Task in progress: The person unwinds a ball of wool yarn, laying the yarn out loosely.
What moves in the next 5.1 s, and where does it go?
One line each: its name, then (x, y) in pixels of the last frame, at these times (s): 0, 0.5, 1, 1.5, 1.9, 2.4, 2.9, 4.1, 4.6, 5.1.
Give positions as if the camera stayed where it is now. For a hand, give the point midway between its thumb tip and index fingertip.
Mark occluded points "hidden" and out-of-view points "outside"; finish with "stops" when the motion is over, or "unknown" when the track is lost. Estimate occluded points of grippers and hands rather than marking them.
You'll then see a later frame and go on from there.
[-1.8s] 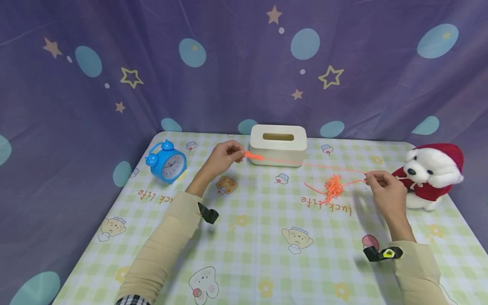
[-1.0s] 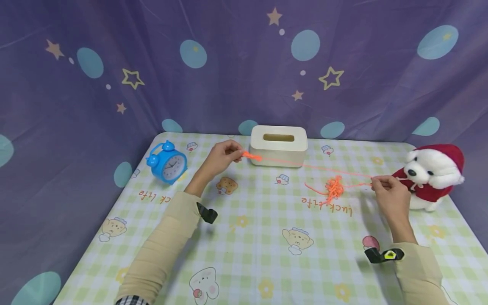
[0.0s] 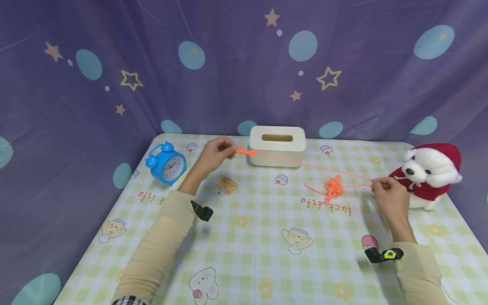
right hand: (369, 180) (370, 181) (367, 182) (368, 185) (365, 187) (353, 183) (321, 167) (284, 169) (314, 166) (333, 167)

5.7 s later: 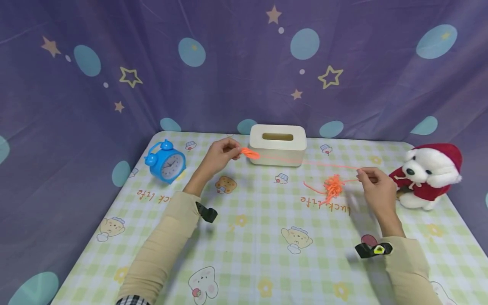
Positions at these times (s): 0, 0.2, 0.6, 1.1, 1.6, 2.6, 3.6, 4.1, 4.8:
right hand: (353, 169) (360, 171) (367, 174) (351, 181) (339, 171) (276, 178) (324, 166) (341, 165) (365, 164)

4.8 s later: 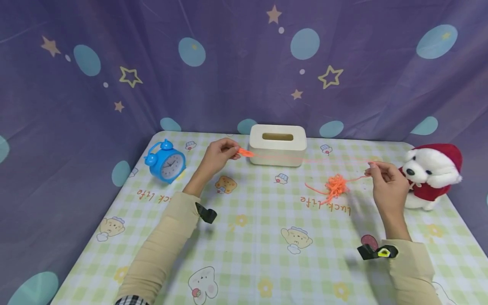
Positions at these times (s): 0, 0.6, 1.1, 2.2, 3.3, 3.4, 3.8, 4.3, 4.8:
right hand: (365, 164) (350, 181) (344, 168) (273, 176) (336, 159) (337, 159) (339, 161) (340, 167) (357, 165)

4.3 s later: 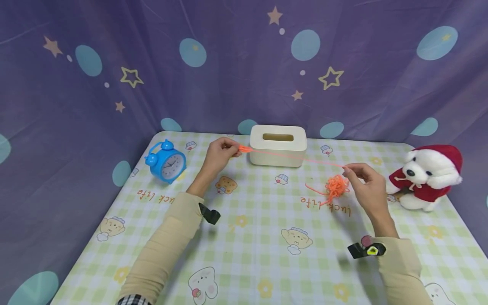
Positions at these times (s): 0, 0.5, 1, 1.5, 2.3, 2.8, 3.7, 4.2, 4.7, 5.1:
orange wool yarn: (336, 186) (336, 186) (336, 187) (336, 186) (336, 186) (338, 186) (336, 186) (336, 187) (325, 194) (326, 192)
left hand: (233, 145) (231, 145) (230, 144) (236, 146) (239, 147) (244, 149) (244, 148) (242, 146) stops
right hand: (340, 168) (358, 166) (366, 168) (353, 177) (342, 173) (285, 166) (256, 175) (271, 177) (307, 164) (313, 162)

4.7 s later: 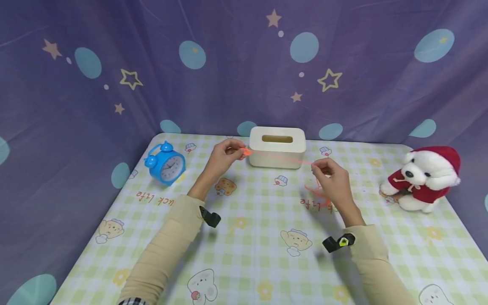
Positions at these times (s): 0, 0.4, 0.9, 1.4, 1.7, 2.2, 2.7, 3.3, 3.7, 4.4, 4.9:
orange wool yarn: (324, 195) (325, 194) (333, 188) (335, 187) (335, 187) (335, 187) (336, 187) (336, 188) (336, 188) (345, 187) (337, 188)
right hand: (307, 165) (312, 163) (329, 162) (346, 158) (351, 156) (350, 156) (356, 158) (365, 161) (347, 175) (304, 166) (268, 178)

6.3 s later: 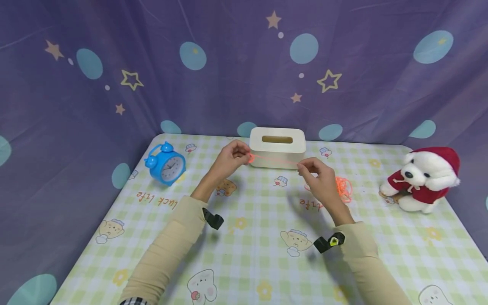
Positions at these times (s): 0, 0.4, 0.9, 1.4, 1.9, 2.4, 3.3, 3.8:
orange wool yarn: (342, 188) (330, 196) (327, 193) (333, 189) stops
left hand: (245, 153) (245, 154) (246, 154) (244, 152) (241, 151) (240, 153) (235, 167) (231, 173)
right hand: (293, 166) (305, 160) (317, 158) (327, 160) (343, 160) (349, 161) (336, 171) (328, 177)

